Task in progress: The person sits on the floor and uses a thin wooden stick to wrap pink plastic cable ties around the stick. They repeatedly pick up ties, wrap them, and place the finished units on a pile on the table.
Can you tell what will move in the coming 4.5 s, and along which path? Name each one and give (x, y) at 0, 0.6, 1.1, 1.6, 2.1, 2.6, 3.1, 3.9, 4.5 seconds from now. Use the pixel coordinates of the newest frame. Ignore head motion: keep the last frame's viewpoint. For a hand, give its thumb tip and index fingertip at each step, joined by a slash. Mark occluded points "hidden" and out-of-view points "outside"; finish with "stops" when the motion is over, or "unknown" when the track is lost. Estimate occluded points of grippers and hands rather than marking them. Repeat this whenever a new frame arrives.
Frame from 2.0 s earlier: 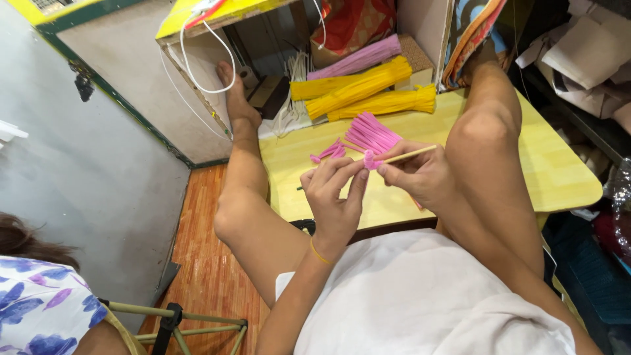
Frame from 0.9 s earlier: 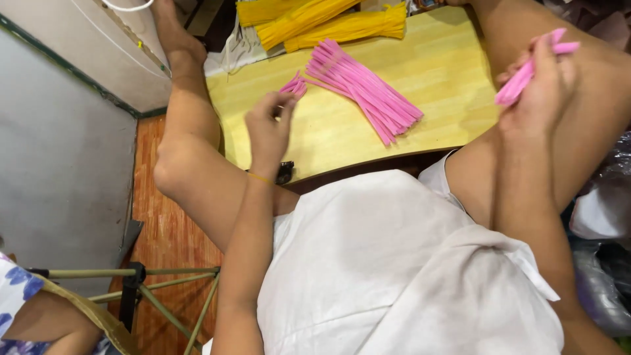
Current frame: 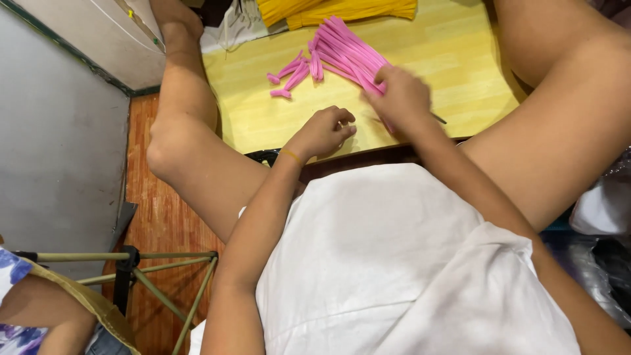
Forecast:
thin wooden stick: (412, 106) (368, 124) (325, 142) (391, 74) (393, 80) (330, 136) (354, 111) (379, 102) (377, 94)
pink pipe cleaner: hidden (322, 73) (285, 119) (340, 127) (336, 135) (304, 119) (256, 107) (336, 132) (333, 135)
left hand: (354, 127)/(352, 124) (333, 81)/(343, 84) (226, 70)/(248, 65) (348, 88)/(364, 95) (354, 94)/(361, 115) (274, 58)/(283, 73) (162, 76)/(174, 79) (343, 89)/(352, 107) (347, 98)/(355, 114)
right hand: (361, 92)/(375, 83) (349, 103)/(354, 101) (326, 151)/(329, 162) (355, 87)/(358, 78) (361, 86)/(362, 84) (316, 143)/(320, 159) (336, 117)/(337, 128) (351, 99)/(353, 94) (352, 93)/(354, 100)

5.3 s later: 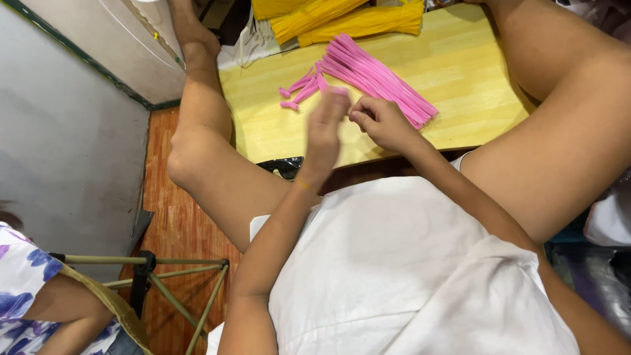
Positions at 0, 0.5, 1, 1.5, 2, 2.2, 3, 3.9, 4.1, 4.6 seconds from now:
thin wooden stick: (363, 116) (353, 107) (378, 107) (380, 98) (405, 101) (409, 107) (348, 107) (415, 108) (419, 106) (422, 91)
pink pipe cleaner: (335, 94) (308, 106) (349, 115) (361, 122) (322, 105) (307, 99) (314, 87) (261, 74) (262, 80) (296, 89)
left hand: (341, 97)/(352, 105) (258, 79)/(271, 85) (341, 94)/(355, 99) (360, 107)/(362, 130) (328, 100)/(335, 110) (315, 95)/(323, 97) (319, 84)/(325, 80) (254, 71)/(267, 72) (253, 75)/(269, 79) (292, 81)/(302, 86)
right hand: (353, 114)/(353, 119) (342, 118)/(339, 118) (363, 109)/(361, 111) (366, 107)/(362, 102) (386, 98)/(392, 98) (389, 105)/(394, 102) (354, 109)/(352, 117) (398, 92)/(400, 96) (408, 110)/(409, 111) (396, 84)/(393, 77)

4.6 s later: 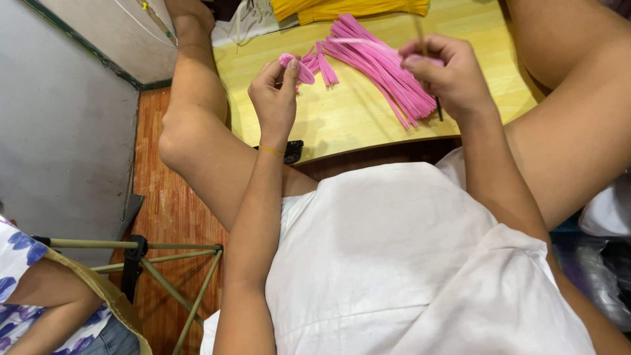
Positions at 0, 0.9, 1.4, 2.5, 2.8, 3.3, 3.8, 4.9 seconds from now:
thin wooden stick: (431, 74) (393, 99) (394, 89) (381, 104) (436, 67) (430, 70) (438, 69) (384, 109)
pink pipe cleaner: (298, 68) (343, 78) (357, 94) (268, 89) (312, 87) (333, 91) (356, 95) (353, 98)
pink pipe cleaner: (380, 47) (366, 93) (386, 95) (298, 89) (357, 111) (384, 130) (380, 115) (416, 86)
left hand: (294, 60)/(304, 65) (346, 75)/(353, 70) (332, 85)/(348, 76) (259, 70)/(266, 66) (319, 81)/(325, 101) (367, 104)/(355, 121) (354, 91)/(361, 98) (357, 100)/(359, 102)
right hand: (404, 66)/(401, 58) (371, 97)/(371, 93) (376, 87)/(371, 82) (358, 106)/(347, 101) (409, 59)/(402, 59) (390, 73)/(394, 53) (404, 63)/(405, 64) (370, 93)/(368, 94)

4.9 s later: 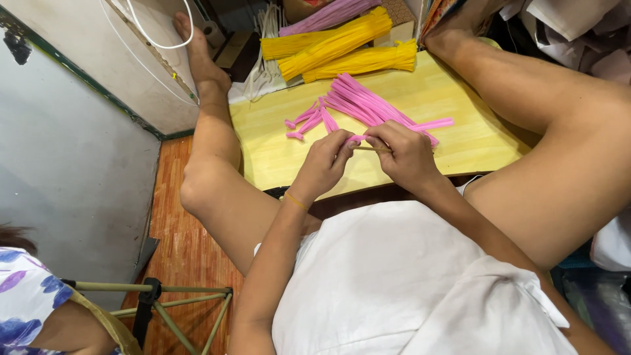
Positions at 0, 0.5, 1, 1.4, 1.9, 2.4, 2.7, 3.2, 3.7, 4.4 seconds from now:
thin wooden stick: (380, 150) (394, 146) (386, 166) (387, 161) (387, 160) (389, 154) (389, 145) (382, 161) (389, 157) (386, 148)
pink pipe cleaner: (352, 141) (354, 147) (357, 153) (356, 154) (356, 146) hidden hidden hidden (342, 149) (361, 156)
pink pipe cleaner: (406, 129) (368, 150) (410, 130) (410, 131) (415, 127) (413, 130) (376, 140) (387, 137) (375, 122) (349, 123)
left hand: (355, 143)/(357, 144) (360, 151)/(354, 156) (361, 147)/(364, 156) (358, 152)/(365, 154) (360, 143)/(365, 143) (361, 152)/(360, 148) (353, 143)/(358, 140) (357, 152)/(351, 153) (354, 144)/(352, 143) (351, 133)/(359, 126)
right hand: (367, 136)/(365, 137) (369, 147)/(373, 155) (367, 151)/(374, 160) (367, 150)/(375, 158) (369, 145)/(374, 150) (367, 146)/(368, 147) (369, 144)/(364, 135) (367, 148)/(363, 147) (370, 141)/(370, 136) (358, 148)/(358, 146)

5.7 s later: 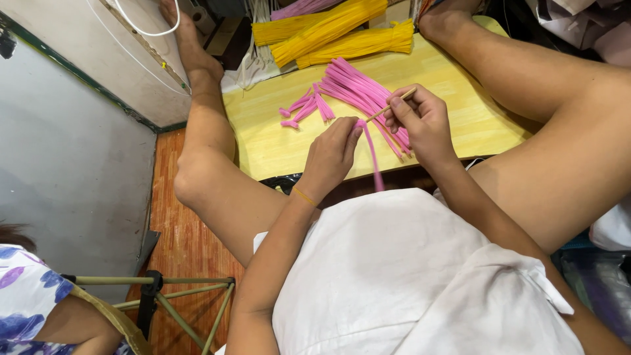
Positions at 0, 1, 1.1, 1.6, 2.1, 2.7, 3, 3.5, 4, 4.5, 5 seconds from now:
thin wooden stick: (373, 118) (313, 106) (320, 106) (303, 146) (308, 131) (315, 108) (316, 109) (326, 118) (336, 126) (346, 135) (360, 157)
pink pipe cleaner: (356, 126) (305, 110) (313, 111) hidden hidden (306, 115) (309, 116) hidden hidden hidden hidden
pink pipe cleaner: (372, 151) (355, 112) (359, 112) (337, 141) (365, 175) (346, 116) (348, 119) (362, 136) (351, 144) (360, 144) (368, 151)
left hand: (361, 129)/(361, 127) (306, 107)/(321, 111) (313, 107)/(329, 112) (325, 134)/(328, 139) (347, 159)/(356, 162) (306, 111)/(320, 116) (308, 112)/(321, 118) (348, 154)/(351, 161) (337, 141)/(339, 146) (339, 135)/(346, 131) (351, 155)/(363, 152)
right hand: (394, 98)/(389, 99) (391, 118)/(386, 121) (396, 113)/(392, 116) (347, 149)/(351, 148) (373, 106)/(378, 106) (376, 121)/(369, 107) (371, 123)/(367, 120) (366, 112)/(370, 114) (363, 150)/(363, 148) (372, 158)/(370, 157) (373, 137)/(373, 137)

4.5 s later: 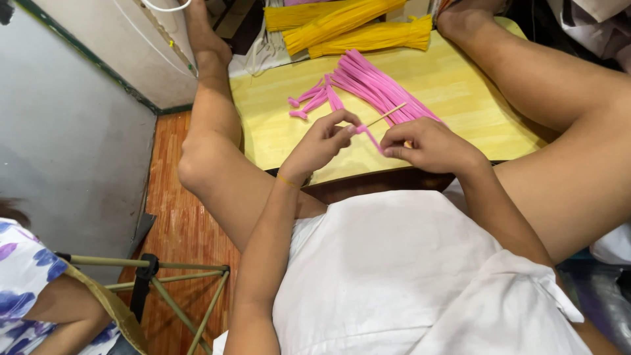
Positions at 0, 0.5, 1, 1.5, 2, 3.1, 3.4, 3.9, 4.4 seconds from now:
thin wooden stick: (361, 129) (374, 153) (379, 150) (374, 126) (376, 124) (358, 107) (369, 107) (348, 109) (346, 109)
pink pipe cleaner: hidden hidden hidden hidden (356, 135) (353, 108) (365, 108) (340, 107) (329, 108)
pink pipe cleaner: (374, 140) (383, 147) (378, 153) (377, 124) (377, 122) (360, 115) (370, 105) (344, 138) (333, 138)
left hand: (353, 128)/(361, 126) (365, 150)/(377, 148) (366, 151)/(384, 146) (368, 126)/(381, 115) (372, 125)/(380, 126) (358, 103)/(365, 98) (372, 108)/(374, 100) (355, 114)/(354, 106) (339, 103)/(335, 102)
right hand: (385, 155)/(384, 153) (389, 133)/(389, 134) (383, 144)/(383, 141) (389, 116)/(393, 120) (386, 115)/(387, 117) (361, 137)/(365, 132) (359, 140)/(371, 134) (375, 122)/(370, 121) (366, 124)/(365, 129)

